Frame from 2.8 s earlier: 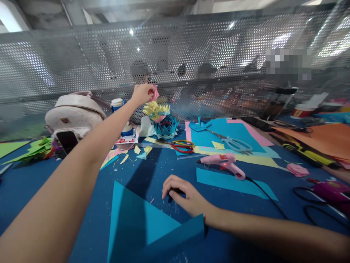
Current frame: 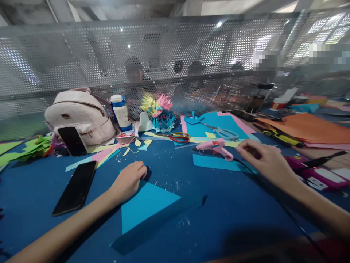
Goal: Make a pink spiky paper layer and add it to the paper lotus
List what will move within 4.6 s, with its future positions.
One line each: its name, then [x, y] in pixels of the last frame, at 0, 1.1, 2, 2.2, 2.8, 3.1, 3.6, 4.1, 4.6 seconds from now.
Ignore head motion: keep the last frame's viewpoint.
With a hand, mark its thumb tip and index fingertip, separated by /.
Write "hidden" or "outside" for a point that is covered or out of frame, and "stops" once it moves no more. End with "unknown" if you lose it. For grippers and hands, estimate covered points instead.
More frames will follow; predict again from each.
light pink glue gun: [215, 147] [239, 140] stops
pointed blue paper sheet: [149, 211] [149, 211] [179, 189] [179, 181] [187, 199] [184, 204] [179, 196] [157, 172] [157, 172]
left hand: [136, 175]/[142, 180] [144, 173]/[145, 178] [155, 137]/[158, 132] [142, 139]/[139, 128] [136, 149]/[142, 149] [138, 149]/[138, 156] [147, 161]/[135, 171] [131, 148]/[131, 152] [142, 169]/[141, 166]
right hand: [235, 150]/[237, 151] [247, 150]/[251, 148] [170, 172]/[172, 167] [172, 164]/[176, 165] [170, 162]/[178, 169] [170, 165]/[180, 171] [172, 159]/[173, 165] [177, 156]/[176, 159] [179, 158]/[179, 160]

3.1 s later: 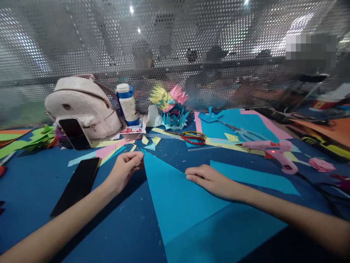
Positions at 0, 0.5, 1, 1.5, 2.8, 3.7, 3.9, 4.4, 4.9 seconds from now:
pointed blue paper sheet: [194, 216] [189, 207] [165, 175] [165, 174] [169, 209] [174, 200] [174, 201] [173, 204] [176, 217]
left hand: [145, 153]/[146, 161] [156, 168]/[141, 180] [137, 150]/[137, 154] [149, 176]/[148, 170] [188, 190]/[181, 180] [166, 170]/[161, 176] [148, 179]/[142, 188] [169, 179]/[169, 173] [172, 181]/[156, 191]
right hand: [185, 176]/[197, 184] [188, 169]/[188, 175] [193, 164]/[191, 166] [194, 166]/[194, 168] [199, 179]/[201, 170] [199, 158]/[202, 160] [200, 157]/[202, 158] [198, 161]/[199, 162] [183, 158]/[184, 159]

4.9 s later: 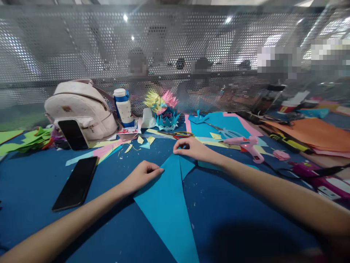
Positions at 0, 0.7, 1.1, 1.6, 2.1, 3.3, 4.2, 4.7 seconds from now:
pointed blue paper sheet: [168, 199] [164, 199] [165, 191] [167, 189] [166, 190] [151, 195] [163, 164] [164, 176]
left hand: [165, 169]/[152, 179] [162, 166]/[146, 174] [161, 164]/[150, 177] [162, 163]/[155, 177] [160, 160]/[154, 171] [159, 159]/[162, 160] [140, 198]/[146, 173] [147, 178]/[148, 172]
right hand: [174, 151]/[175, 152] [165, 156]/[166, 156] [178, 133]/[179, 135] [175, 140]/[169, 139] [176, 146]/[164, 147] [172, 165]/[162, 156] [184, 160]/[187, 165] [183, 167]/[181, 169]

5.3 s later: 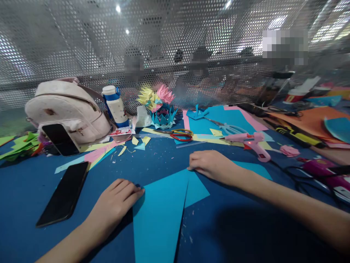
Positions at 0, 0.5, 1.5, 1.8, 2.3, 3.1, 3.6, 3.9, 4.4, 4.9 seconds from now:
pointed blue paper sheet: [163, 208] [166, 209] [163, 206] [162, 204] [161, 205] [169, 205] [167, 205] [164, 199] [165, 192] [160, 169]
left hand: [135, 195]/[145, 191] [145, 197]/[156, 184] [184, 168]/[184, 166] [181, 162]/[184, 159] [181, 162]/[183, 162] [175, 168]/[170, 176] [134, 186]/[129, 197] [127, 171]/[128, 174] [159, 168]/[158, 173] [137, 147]/[134, 151]
right hand: [193, 166]/[190, 172] [193, 166]/[195, 168] [186, 167]/[187, 164] [185, 162]/[185, 163] [185, 165]/[188, 168] [191, 157]/[201, 165] [194, 153]/[204, 161] [191, 153]/[199, 162] [192, 152]/[193, 158] [198, 141]/[205, 154]

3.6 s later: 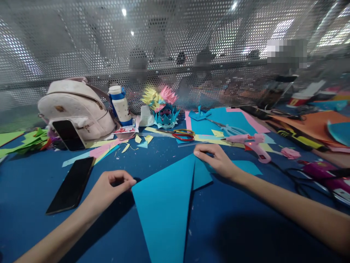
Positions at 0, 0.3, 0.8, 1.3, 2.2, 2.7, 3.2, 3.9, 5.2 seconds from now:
pointed blue paper sheet: [168, 197] [166, 193] [167, 186] [163, 165] [165, 154] [166, 158] [162, 218] [163, 215] [165, 212]
left hand: [138, 179]/[133, 189] [132, 166]/[132, 168] [162, 164]/[160, 169] [142, 143]/[139, 147] [147, 148]/[145, 146] [148, 154]/[151, 140] [158, 194]/[156, 194] [164, 181]/[154, 183] [165, 178]/[156, 184]
right hand: [195, 151]/[205, 158] [193, 151]/[200, 159] [194, 150]/[195, 156] [200, 140]/[206, 153] [196, 149]/[192, 151] [208, 143]/[191, 157] [174, 177]/[162, 160] [162, 179]/[165, 185] [164, 178]/[167, 185]

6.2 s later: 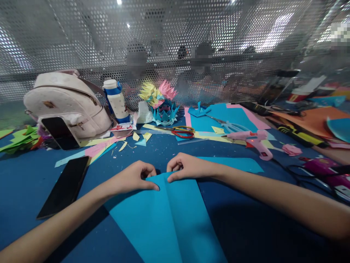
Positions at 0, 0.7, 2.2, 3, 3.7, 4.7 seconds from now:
pointed blue paper sheet: [165, 216] [167, 215] [160, 202] [157, 191] [157, 192] [141, 153]
left hand: [162, 189]/[152, 183] [161, 184]/[145, 181] [147, 167]/[139, 175] [140, 161]/[135, 165] [140, 161]/[135, 166] [120, 143]/[118, 143]
right hand: [168, 184]/[170, 181] [168, 181]/[172, 178] [165, 169]/[173, 166] [165, 162]/[181, 159] [165, 165]/[180, 162] [181, 125]/[167, 132]

